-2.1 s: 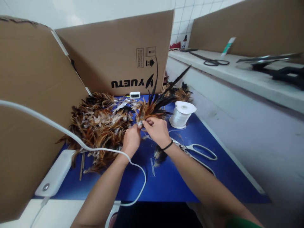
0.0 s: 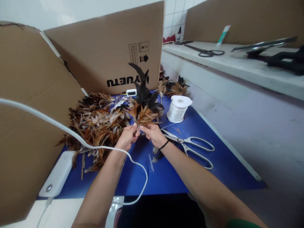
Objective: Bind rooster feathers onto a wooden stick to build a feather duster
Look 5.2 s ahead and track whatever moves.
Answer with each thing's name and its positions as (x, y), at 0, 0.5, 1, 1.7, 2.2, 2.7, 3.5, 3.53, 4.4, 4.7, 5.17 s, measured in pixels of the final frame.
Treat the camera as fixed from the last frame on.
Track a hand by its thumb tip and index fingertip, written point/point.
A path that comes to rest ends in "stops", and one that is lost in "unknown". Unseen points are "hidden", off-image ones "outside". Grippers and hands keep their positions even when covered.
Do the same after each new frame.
feather duster on a wooden stick: (142, 114) (142, 115) (143, 114) (143, 113) (144, 111) (145, 111) (142, 113) (142, 113) (134, 116) (136, 115) (126, 103)
left hand: (138, 122)/(139, 130) (138, 125)/(141, 133) (142, 127)/(139, 128) (142, 123)/(140, 132) (142, 123)/(140, 131) (143, 124)/(140, 130) (141, 123)/(138, 131) (141, 123)/(137, 131) (134, 125)/(133, 132) (135, 124)/(134, 131) (126, 112)/(124, 119)
right hand: (139, 127)/(140, 129) (141, 127)/(143, 130) (140, 125)/(145, 129) (141, 125)/(143, 127) (142, 126)/(145, 128) (141, 125)/(146, 127) (141, 126)/(142, 129) (141, 126)/(142, 129) (138, 129)/(140, 132) (140, 128)/(142, 131) (151, 129)/(147, 124)

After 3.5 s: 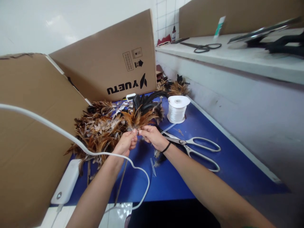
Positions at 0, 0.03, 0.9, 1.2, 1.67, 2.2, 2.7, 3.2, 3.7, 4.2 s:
feather duster on a wooden stick: (139, 118) (139, 119) (131, 122) (134, 121) (122, 110) (118, 106) (128, 116) (132, 120) stops
small brown feather: hidden hidden hidden hidden hidden hidden (130, 141) (133, 131) (133, 131) hidden
left hand: (138, 128)/(136, 136) (138, 128)/(136, 137) (132, 131)/(133, 137) (133, 130)/(133, 136) (123, 119)/(122, 126) (119, 114)/(118, 120) (128, 123)/(128, 129) (134, 129)/(132, 134) (134, 129)/(135, 134) (132, 129)/(132, 134)
right hand: (138, 131)/(141, 134) (138, 131)/(140, 134) (137, 134)/(139, 137) (138, 134)/(141, 136) (148, 133)/(144, 129) (122, 151)/(124, 151) (134, 140)/(130, 140) (136, 128)/(132, 131) (134, 128)/(133, 132) (139, 126)/(136, 125)

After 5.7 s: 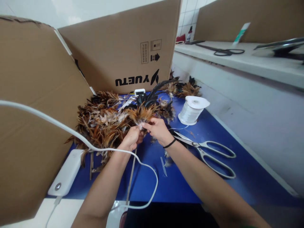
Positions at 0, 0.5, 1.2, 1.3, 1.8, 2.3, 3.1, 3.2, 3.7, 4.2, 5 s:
feather duster on a wooden stick: (143, 117) (145, 116) (147, 117) (147, 117) (148, 118) (149, 117) (142, 114) (139, 113) (137, 113) (145, 114) (147, 113)
small brown feather: hidden hidden hidden hidden hidden hidden hidden hidden (140, 141) (145, 125) (147, 124)
left hand: (145, 123)/(143, 131) (146, 123)/(145, 131) (146, 126)/(148, 131) (146, 126)/(148, 131) (147, 126)/(149, 132) (151, 124)/(149, 132) (143, 122)/(141, 128) (140, 121)/(139, 126) (136, 122)/(136, 126) (143, 124)/(141, 129) (146, 124)/(145, 130)
right hand: (140, 124)/(148, 127) (143, 124)/(147, 127) (145, 124)/(150, 127) (145, 125)/(150, 127) (144, 125)/(149, 127) (146, 124)/(150, 127) (150, 128)/(148, 127) (150, 132)/(147, 133) (144, 138)/(144, 141) (150, 124)/(146, 126) (150, 124)/(146, 124)

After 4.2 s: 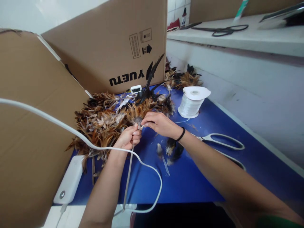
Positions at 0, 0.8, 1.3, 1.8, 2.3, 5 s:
feather duster on a wooden stick: (140, 113) (142, 112) (141, 115) (141, 115) (141, 114) (182, 137)
left hand: (139, 124)/(138, 130) (142, 124)/(142, 130) (143, 125)/(143, 131) (144, 124)/(142, 131) (144, 123)/(141, 130) (171, 147)/(165, 155)
right hand: (146, 124)/(142, 126) (146, 123)/(142, 124) (147, 124)/(142, 125) (148, 124)/(144, 124) (146, 122)/(145, 120) (141, 125)/(146, 124)

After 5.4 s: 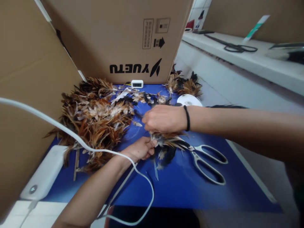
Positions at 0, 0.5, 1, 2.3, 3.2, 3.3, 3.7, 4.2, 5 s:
feather duster on a wooden stick: (166, 137) (140, 111) (138, 94) (129, 89) (147, 104) (148, 105) (147, 108) (147, 112) (150, 115)
left hand: (161, 140)/(153, 148) (141, 126)/(137, 131) (130, 109)/(128, 109) (123, 111)/(120, 111) (141, 118)/(138, 125) (143, 119)/(138, 127) (144, 121)/(138, 128) (142, 127)/(141, 133) (140, 134)/(137, 145)
right hand: (149, 132)/(154, 133) (154, 116)/(156, 118) (163, 92)/(159, 93) (141, 117)/(143, 112) (148, 121)/(146, 125) (148, 122)/(146, 125) (146, 125)/(145, 126) (145, 131)/(146, 130) (146, 139)/(146, 137)

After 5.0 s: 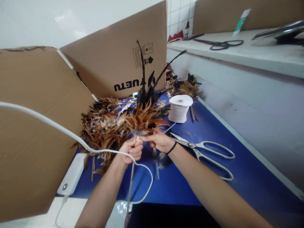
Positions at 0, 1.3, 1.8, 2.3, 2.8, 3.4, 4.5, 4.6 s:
feather duster on a wooden stick: (143, 119) (140, 118) (139, 119) (140, 124) (147, 121) (142, 122) (139, 121) (139, 120)
left hand: (138, 136)/(136, 145) (138, 128)/(139, 136) (138, 131)/(139, 137) (136, 137)/(138, 141) (139, 133)/(139, 141) (138, 137)/(138, 143) (139, 131)/(137, 135) (140, 131)/(138, 138)
right hand: (140, 139)/(143, 138) (142, 132)/(145, 130) (142, 132)/(150, 134) (142, 136)/(145, 139) unknown

